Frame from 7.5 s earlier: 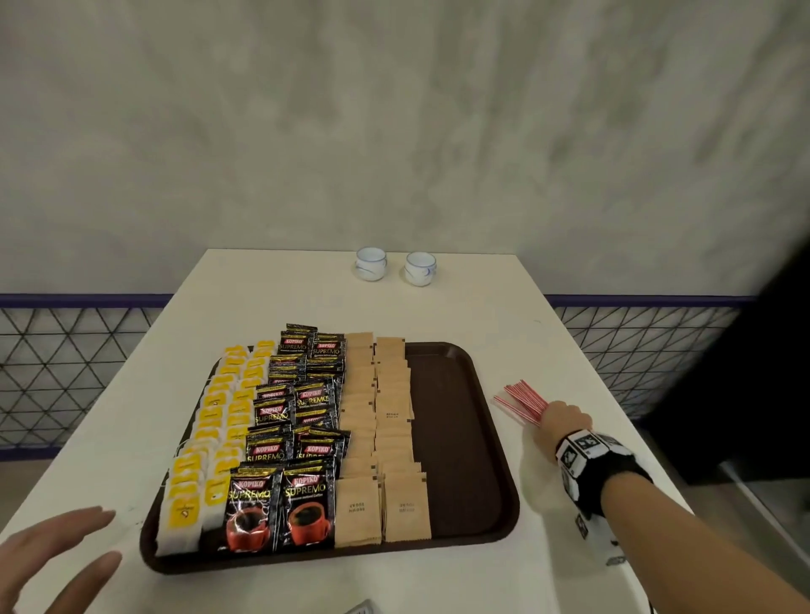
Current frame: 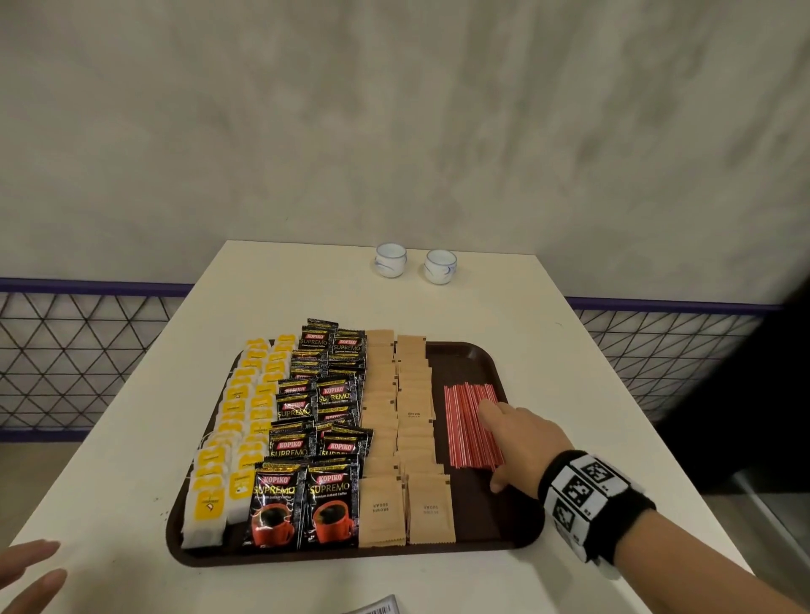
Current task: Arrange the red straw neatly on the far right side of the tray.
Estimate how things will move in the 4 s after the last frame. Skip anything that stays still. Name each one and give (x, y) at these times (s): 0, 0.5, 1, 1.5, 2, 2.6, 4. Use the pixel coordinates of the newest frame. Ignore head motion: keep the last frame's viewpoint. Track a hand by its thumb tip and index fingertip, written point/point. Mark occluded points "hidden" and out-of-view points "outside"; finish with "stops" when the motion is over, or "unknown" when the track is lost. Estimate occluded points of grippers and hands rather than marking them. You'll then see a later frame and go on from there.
bunch of red straws: (473, 425) (473, 424) (477, 391) stops
brown tray with sachets: (358, 439) (358, 439) (358, 439) (361, 434) (375, 405) stops
white cup with blue rim: (391, 260) (391, 260) (391, 260) (391, 260) (391, 260) (391, 260) (495, 299)
white cup with blue rim: (440, 266) (440, 266) (440, 266) (440, 266) (440, 266) (440, 266) (556, 330)
right hand: (491, 484)/(481, 422) (482, 475)/(479, 421) (492, 491)/(517, 443) (535, 545)/(536, 498) (530, 491)/(534, 455) (515, 371)/(526, 347) (562, 344)/(552, 343)

